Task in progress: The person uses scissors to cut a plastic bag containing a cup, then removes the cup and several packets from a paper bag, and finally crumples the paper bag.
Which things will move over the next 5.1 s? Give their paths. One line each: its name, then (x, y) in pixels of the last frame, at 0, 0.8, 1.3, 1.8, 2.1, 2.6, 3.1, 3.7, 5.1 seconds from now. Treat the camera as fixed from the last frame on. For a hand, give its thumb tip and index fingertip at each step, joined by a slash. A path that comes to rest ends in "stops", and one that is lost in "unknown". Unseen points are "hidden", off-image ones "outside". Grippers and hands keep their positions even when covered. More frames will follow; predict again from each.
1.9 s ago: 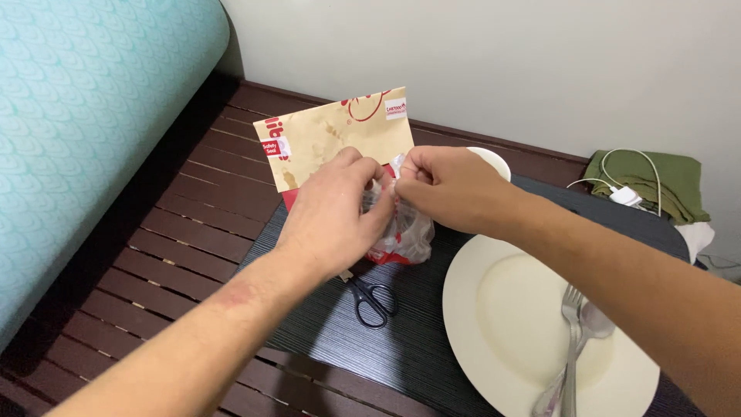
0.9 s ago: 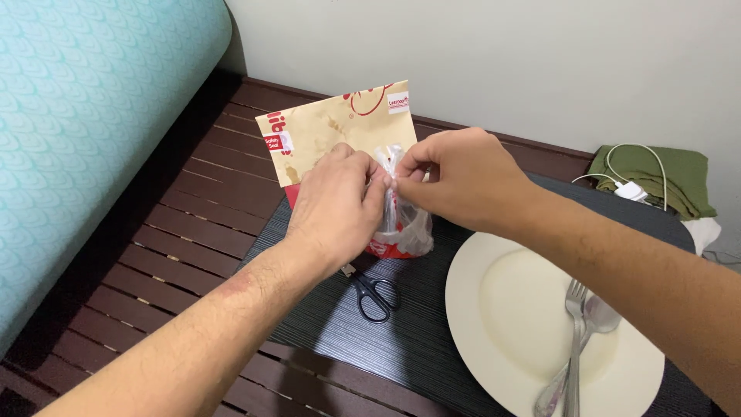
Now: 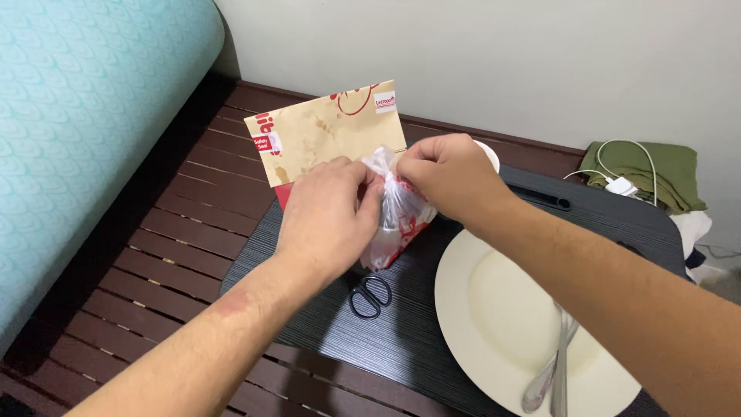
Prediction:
translucent plastic bag with red print: (396, 215) (385, 219) (396, 221) (394, 221) (401, 217) (400, 222) (406, 220) (407, 223) (425, 234)
left hand: (380, 186)/(367, 192) (377, 175)/(364, 179) (391, 178)/(369, 175) (383, 176)/(364, 178) (390, 178)/(381, 173) (392, 187)/(377, 173) (396, 182)/(377, 180) (404, 177)/(381, 182) (421, 195)/(406, 197)
right hand: (405, 169)/(400, 177) (395, 166)/(409, 181) (393, 167)/(395, 181) (399, 169)/(403, 183) (410, 165)/(418, 179) (408, 164)/(407, 177) (427, 170)/(429, 185) (413, 179)/(414, 181) (429, 175)/(442, 178)

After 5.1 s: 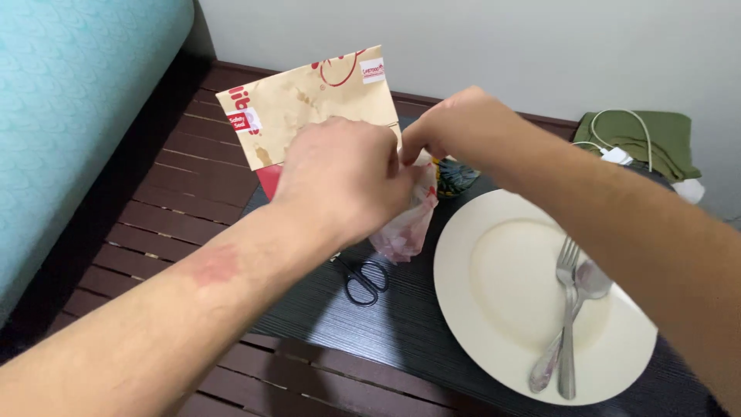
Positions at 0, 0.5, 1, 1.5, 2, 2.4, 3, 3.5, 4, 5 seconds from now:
translucent plastic bag with red print: (409, 218) (408, 194) (386, 164) (378, 163) (365, 148) (353, 163) (341, 168) (371, 156) (372, 177) (360, 196)
white and red lidded drink cup: hidden (367, 197) (367, 197) (367, 197) (367, 197) (367, 197) (367, 197) (367, 197) (367, 197) (389, 190)
left hand: (401, 177)/(387, 180) (393, 121)/(378, 124) (373, 137)/(369, 113) (333, 141)/(339, 126) (300, 105)/(310, 123) (277, 116)/(294, 122) (302, 111)/(321, 115) (272, 109)/(298, 114) (290, 142)/(314, 138) (329, 174)/(346, 155)
right hand: (409, 156)/(423, 158) (419, 128)/(414, 143) (404, 147)/(399, 145) (443, 139)/(426, 122) (451, 116)/(441, 105) (373, 130)/(384, 135) (346, 144)/(322, 107) (437, 105)/(402, 92) (416, 204)/(447, 161) (383, 228)/(397, 153)

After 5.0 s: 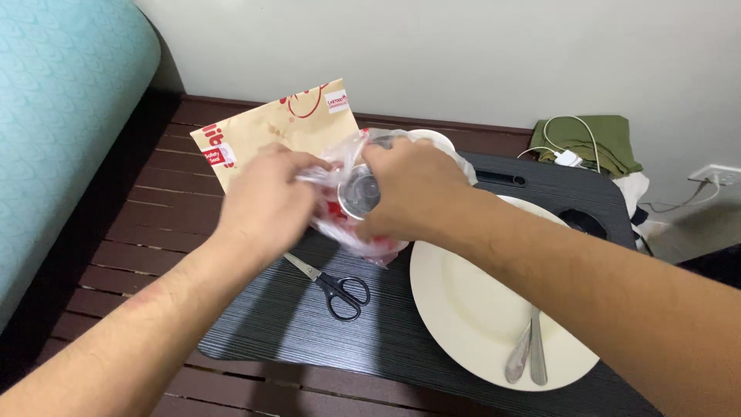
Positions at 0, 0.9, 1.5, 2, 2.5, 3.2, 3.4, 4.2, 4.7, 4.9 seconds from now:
translucent plastic bag with red print: (338, 208) (385, 212) (400, 136) (438, 107) (492, 118) (484, 125) (483, 125) (474, 154) (426, 147) (411, 150)
white and red lidded drink cup: (362, 199) (420, 93) (672, 107) (599, 195) (598, 215) (579, 217) (579, 216) (581, 209) (583, 218) (565, 200)
left hand: (306, 189)/(321, 170) (322, 218)/(314, 217) (406, 81)/(374, 65) (463, 5)/outside (558, 49)/(531, 19) (556, 49)/(530, 18) (555, 47)/(525, 17) (537, 65)/(481, 53) (458, 46)/(411, 61) (426, 60)/(395, 53)
right hand: (362, 237)/(370, 164) (416, 85)/(429, 46) (628, 101)/(628, 46) (561, 211)/(585, 156) (568, 234)/(567, 173) (549, 240)/(551, 190) (548, 241)/(559, 196) (542, 241)/(556, 185) (534, 199)/(556, 172) (545, 114)/(567, 98)

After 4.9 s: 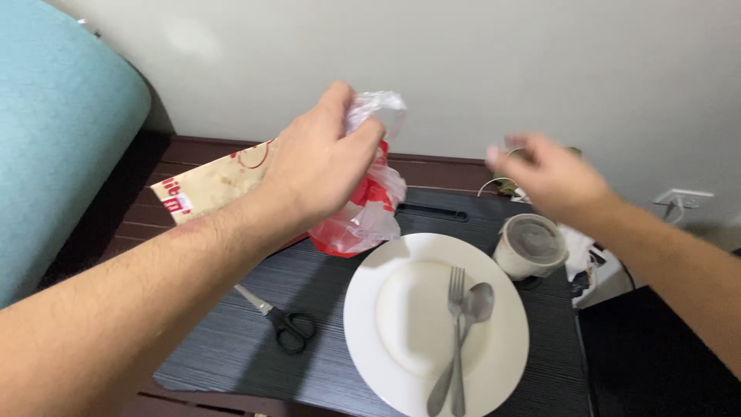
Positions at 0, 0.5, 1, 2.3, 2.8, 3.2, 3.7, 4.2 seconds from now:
translucent plastic bag with red print: (366, 195) (381, 185) (301, 184) (191, 252) (237, 172) (319, 112) hidden hidden
brown and red paper bag: (226, 191) (226, 191) (226, 191) (226, 191) (226, 191) (226, 191) (226, 191) (254, 216)
left hand: (372, 124)/(351, 115) (360, 140)/(363, 106) (283, 141)/(268, 152) (161, 204)/(207, 204) (207, 161)/(191, 123) (319, 102)/(327, 103) (172, 114)/(191, 130) (229, 206)/(197, 187)
right hand: (490, 159)/(514, 143) (376, 171)/(366, 140) (319, 151)/(283, 145) (170, 274)/(156, 240) (229, 190)/(197, 145) (301, 123)/(299, 103) (286, 136)/(279, 125) (252, 184)/(243, 157)

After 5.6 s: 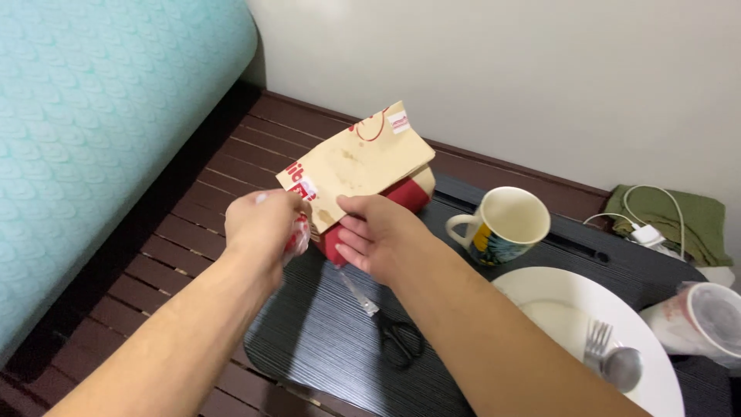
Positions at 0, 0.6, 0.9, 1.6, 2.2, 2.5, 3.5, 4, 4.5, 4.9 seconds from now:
translucent plastic bag with red print: (298, 236) (301, 241) (301, 242) (293, 215) (289, 190) (307, 192) (326, 197) (335, 200) (321, 214) (311, 225)
brown and red paper bag: (361, 180) (400, 170) (396, 171) (399, 180) (412, 179) (417, 180) (406, 184) (404, 182) stops
left hand: (303, 204)/(298, 197) (324, 210)/(314, 194) (325, 208)/(319, 199) (326, 207)/(319, 208) (314, 176)/(302, 175) (340, 188)/(326, 186) (331, 197)/(334, 187) (342, 208)/(331, 194) (336, 196)/(327, 187) (337, 185)/(333, 191)
right hand: (342, 202)/(346, 204) (349, 177)/(340, 183) (344, 189)/(336, 192) (352, 191)/(345, 195) (348, 190)/(345, 189) (355, 188)/(345, 185) (356, 186)/(353, 183) (358, 187)/(354, 187) (355, 184)/(354, 184) (360, 189)/(358, 187)

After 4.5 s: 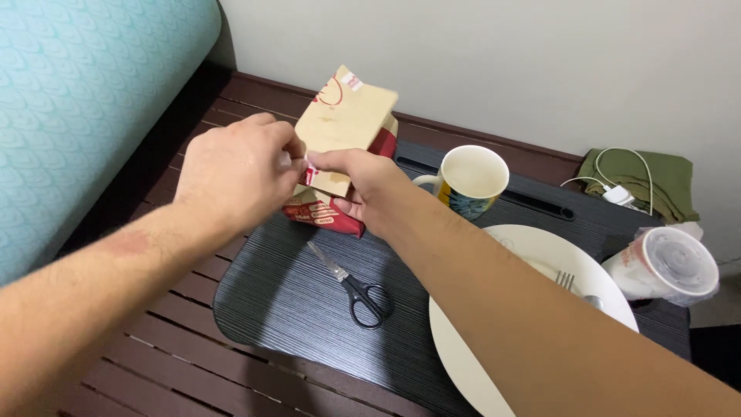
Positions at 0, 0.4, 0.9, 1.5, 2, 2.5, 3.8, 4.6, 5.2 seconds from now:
translucent plastic bag with red print: (284, 188) (275, 199) (269, 188) (268, 183) (274, 180) (274, 179) (271, 175) (271, 176) hidden
brown and red paper bag: (345, 139) (343, 137) (338, 117) (338, 139) (327, 130) (333, 123) (345, 138) (364, 137) (378, 145)
left hand: (297, 168)/(288, 160) (299, 157)/(297, 165) (292, 141)/(293, 156) (285, 136)/(289, 144) (298, 189)/(274, 165) (292, 193)/(284, 172) (292, 167)/(284, 169) (285, 181)/(282, 180) (284, 172)/(276, 170)
right hand: (318, 157)/(319, 158) (324, 162)/(324, 161) (307, 165)/(300, 149) (312, 163)/(320, 166) (312, 143)/(312, 146) (310, 146)/(309, 144) (306, 161)/(313, 156) (324, 161)/(331, 167) (308, 160)/(330, 175)

